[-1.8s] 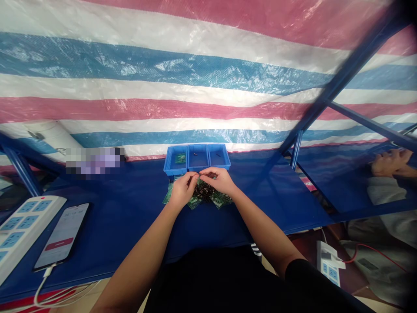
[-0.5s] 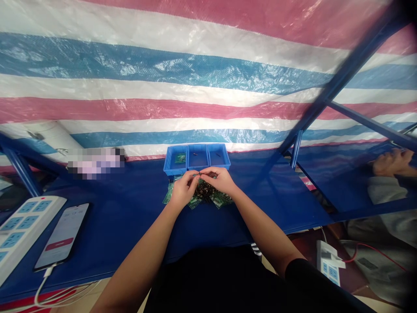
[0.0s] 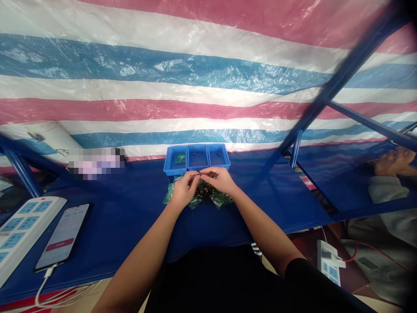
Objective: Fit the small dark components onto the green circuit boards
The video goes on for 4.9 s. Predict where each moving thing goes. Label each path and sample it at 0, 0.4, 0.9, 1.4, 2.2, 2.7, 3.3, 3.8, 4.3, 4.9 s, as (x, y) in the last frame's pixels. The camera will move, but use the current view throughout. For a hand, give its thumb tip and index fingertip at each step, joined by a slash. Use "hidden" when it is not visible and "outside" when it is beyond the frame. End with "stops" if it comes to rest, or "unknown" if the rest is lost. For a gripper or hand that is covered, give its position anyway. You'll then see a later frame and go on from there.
left hand: (199, 178)/(199, 174) (198, 178)/(199, 175) (200, 179)/(201, 175) (200, 179)/(200, 176) (201, 180)/(204, 174) (201, 180)/(204, 174) (199, 179)/(203, 176) (199, 185)/(199, 184) (202, 188)/(201, 188) (201, 177)/(200, 179)

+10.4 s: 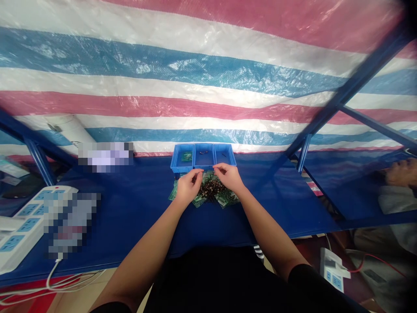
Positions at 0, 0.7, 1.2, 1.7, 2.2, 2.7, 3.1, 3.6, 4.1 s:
left hand: (201, 175)/(203, 172) (202, 175)/(204, 173) (202, 175)/(204, 173) (202, 176)/(204, 173) (203, 176)/(204, 173) (209, 181)/(209, 173) (211, 183)/(210, 175) (206, 179)/(207, 176) (206, 178)/(206, 177)
right hand: (216, 170)/(213, 168) (212, 181)/(208, 179) (212, 181)/(210, 181) (213, 181)/(209, 182) (209, 185)/(211, 186) (209, 174)/(210, 177) (208, 179)/(214, 174) (211, 178)/(209, 176) (211, 178)/(209, 174)

